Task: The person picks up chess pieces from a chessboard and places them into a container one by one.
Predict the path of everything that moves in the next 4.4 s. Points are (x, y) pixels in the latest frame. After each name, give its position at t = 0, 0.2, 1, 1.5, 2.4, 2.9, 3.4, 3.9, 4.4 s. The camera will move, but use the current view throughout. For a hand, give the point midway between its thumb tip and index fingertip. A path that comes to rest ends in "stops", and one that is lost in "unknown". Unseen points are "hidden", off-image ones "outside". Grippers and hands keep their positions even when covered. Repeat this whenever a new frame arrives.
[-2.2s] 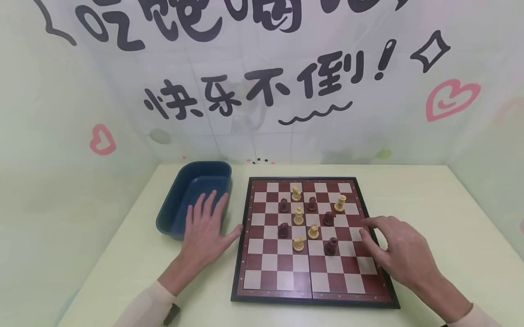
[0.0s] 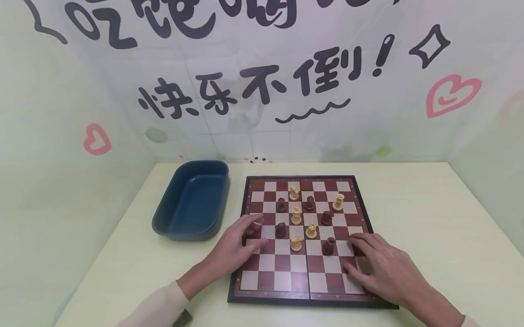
dark brown chess piece: (280, 230) (280, 230) (280, 230) (280, 230) (276, 226) (270, 219) (263, 216) (254, 210) (244, 203)
left hand: (258, 227) (262, 226) (273, 224) (277, 228) (271, 223) (266, 215) (257, 211) (249, 205) (237, 199)
right hand: (338, 252) (339, 257) (341, 263) stops

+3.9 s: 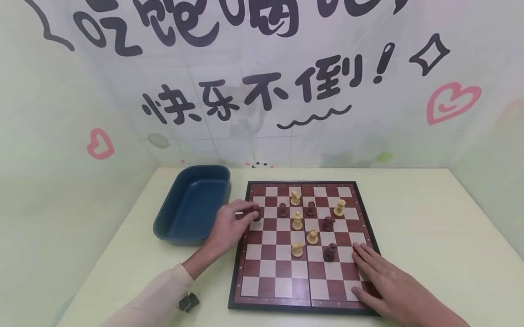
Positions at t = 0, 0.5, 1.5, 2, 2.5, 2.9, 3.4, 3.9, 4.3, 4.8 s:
dark brown chess piece: (256, 214) (246, 208) (224, 204) (211, 197) (204, 196) (203, 230) stops
left hand: (251, 210) (239, 204) (218, 199) (205, 192) (197, 191) (205, 195) (218, 196) (240, 205) (256, 212) (275, 229)

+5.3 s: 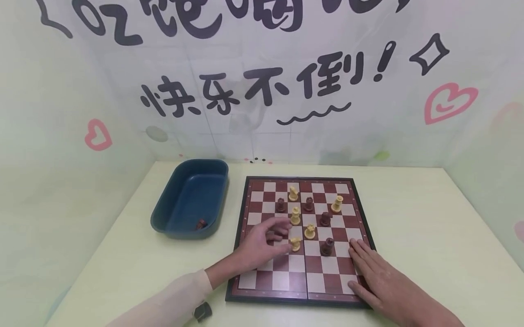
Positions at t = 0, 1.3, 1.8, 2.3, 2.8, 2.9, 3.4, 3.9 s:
cream chess knight: (295, 244) (294, 243) (294, 243) (295, 239) (290, 236) (289, 235) (284, 231) (275, 226)
left hand: (285, 234) (290, 242) (289, 241) (290, 236) (285, 234) (284, 234) (279, 229) (271, 222)

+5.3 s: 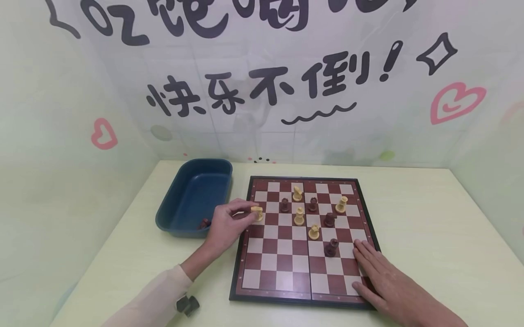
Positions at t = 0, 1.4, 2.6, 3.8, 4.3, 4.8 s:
cream chess knight: (258, 213) (225, 194) (209, 197) hidden hidden (203, 211)
left hand: (252, 210) (219, 189) (204, 192) (214, 195) (221, 197) (240, 198)

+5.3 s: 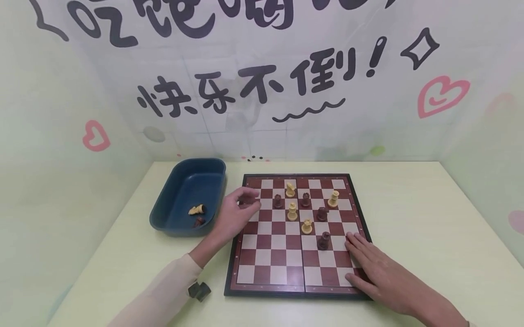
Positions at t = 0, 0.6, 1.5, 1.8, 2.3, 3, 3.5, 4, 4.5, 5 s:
dark brown chess piece: (278, 201) (278, 201) (278, 201) (277, 201) (277, 201) (275, 200) (273, 197) (266, 196) (256, 193) (247, 191)
left hand: (253, 198) (262, 198) (268, 198) (271, 198) (275, 197) (272, 197) (268, 191) (261, 191) (253, 188) (242, 185)

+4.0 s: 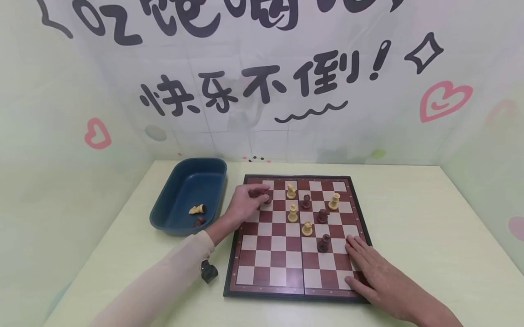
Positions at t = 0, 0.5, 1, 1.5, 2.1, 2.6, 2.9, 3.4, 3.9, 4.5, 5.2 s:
dark brown chess piece: (267, 196) (257, 193) (248, 191) (236, 185) (210, 178) (197, 180) (202, 185) (196, 181) (189, 178) stops
left hand: (262, 191) (254, 189) (243, 186) (229, 180) (203, 173) (189, 174) (190, 173) (198, 169) (236, 173) (268, 186) (285, 201)
right hand: (336, 259) (337, 259) (337, 259) (333, 255) (333, 253) stops

